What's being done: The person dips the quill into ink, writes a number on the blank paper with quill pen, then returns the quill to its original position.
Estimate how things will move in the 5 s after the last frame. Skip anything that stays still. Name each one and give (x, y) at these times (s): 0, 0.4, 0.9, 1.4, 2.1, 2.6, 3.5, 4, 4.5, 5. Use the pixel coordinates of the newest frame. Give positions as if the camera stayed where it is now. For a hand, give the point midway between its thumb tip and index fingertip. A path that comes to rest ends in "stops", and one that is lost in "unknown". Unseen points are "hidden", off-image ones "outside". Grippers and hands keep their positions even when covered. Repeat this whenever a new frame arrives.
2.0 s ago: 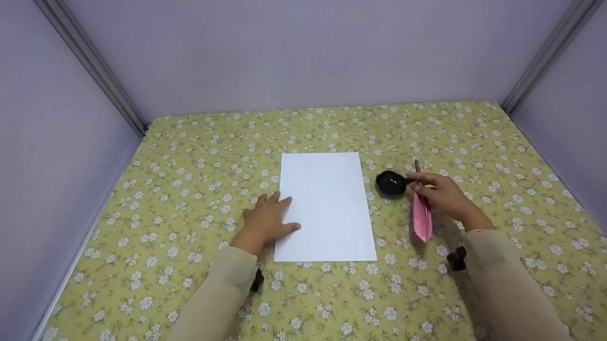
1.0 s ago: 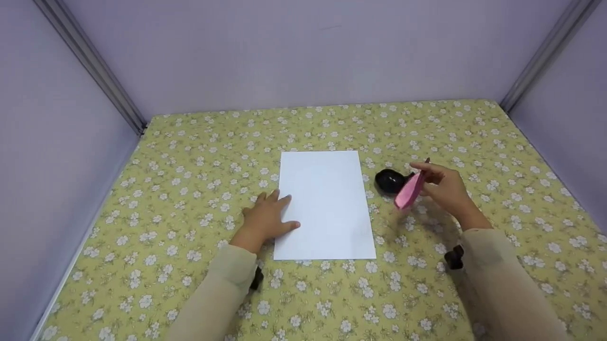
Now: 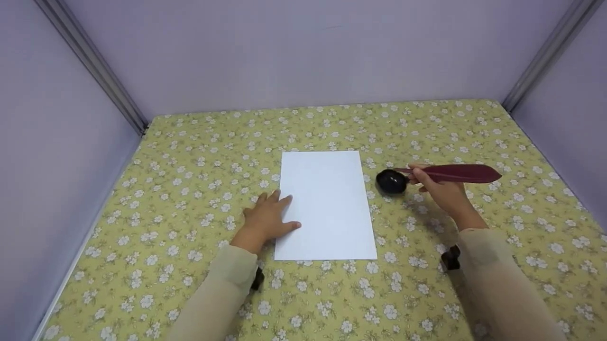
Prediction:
pink feather quill pen: (444, 172) (441, 174) (437, 175) (433, 177) (434, 175) (426, 168) (383, 166) (366, 168) (362, 169) (358, 173)
right hand: (411, 167) (408, 169) (405, 174) (403, 179) (405, 175) (396, 165) (359, 166) (345, 171) (342, 175) (337, 181)

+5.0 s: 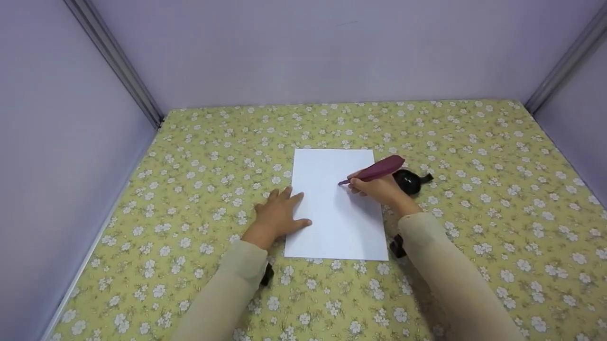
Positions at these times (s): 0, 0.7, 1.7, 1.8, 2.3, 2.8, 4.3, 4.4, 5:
pink feather quill pen: (372, 172) (368, 178) (365, 189) (365, 190) (369, 195) (374, 200) (395, 198) (396, 198) (399, 193)
right hand: (350, 180) (346, 188) (344, 202) (344, 204) (346, 210) (352, 215) (372, 214) (373, 212) (377, 206)

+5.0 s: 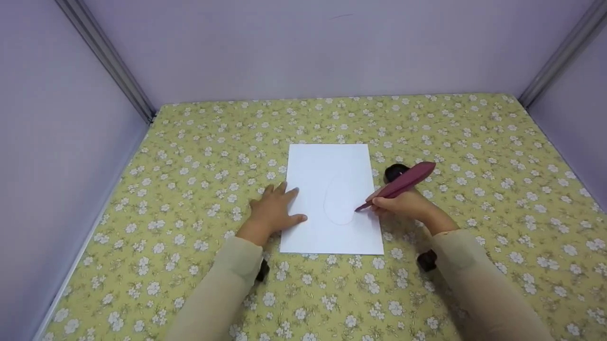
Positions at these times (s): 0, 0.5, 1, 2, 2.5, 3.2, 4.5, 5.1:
pink feather quill pen: (395, 188) (394, 183) (392, 181) (381, 175) (374, 176) (365, 176) (376, 171) (401, 163)
right hand: (372, 200) (371, 196) (367, 191) (357, 186) (351, 186) (342, 189) (345, 171) (369, 153)

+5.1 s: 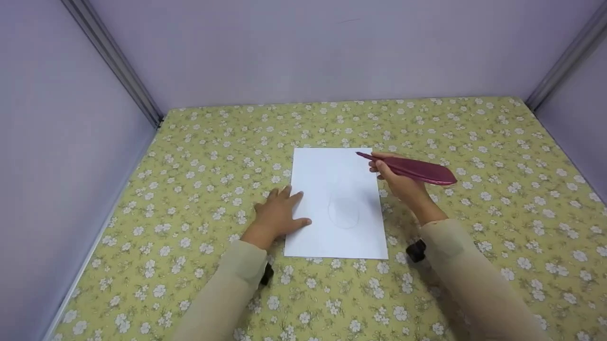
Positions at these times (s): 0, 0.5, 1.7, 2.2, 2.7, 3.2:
pink feather quill pen: (405, 168) (430, 168) (472, 174) (461, 182) (441, 200) (435, 205)
right hand: (374, 157) (398, 156) (437, 161) (438, 172) (426, 194) (426, 203)

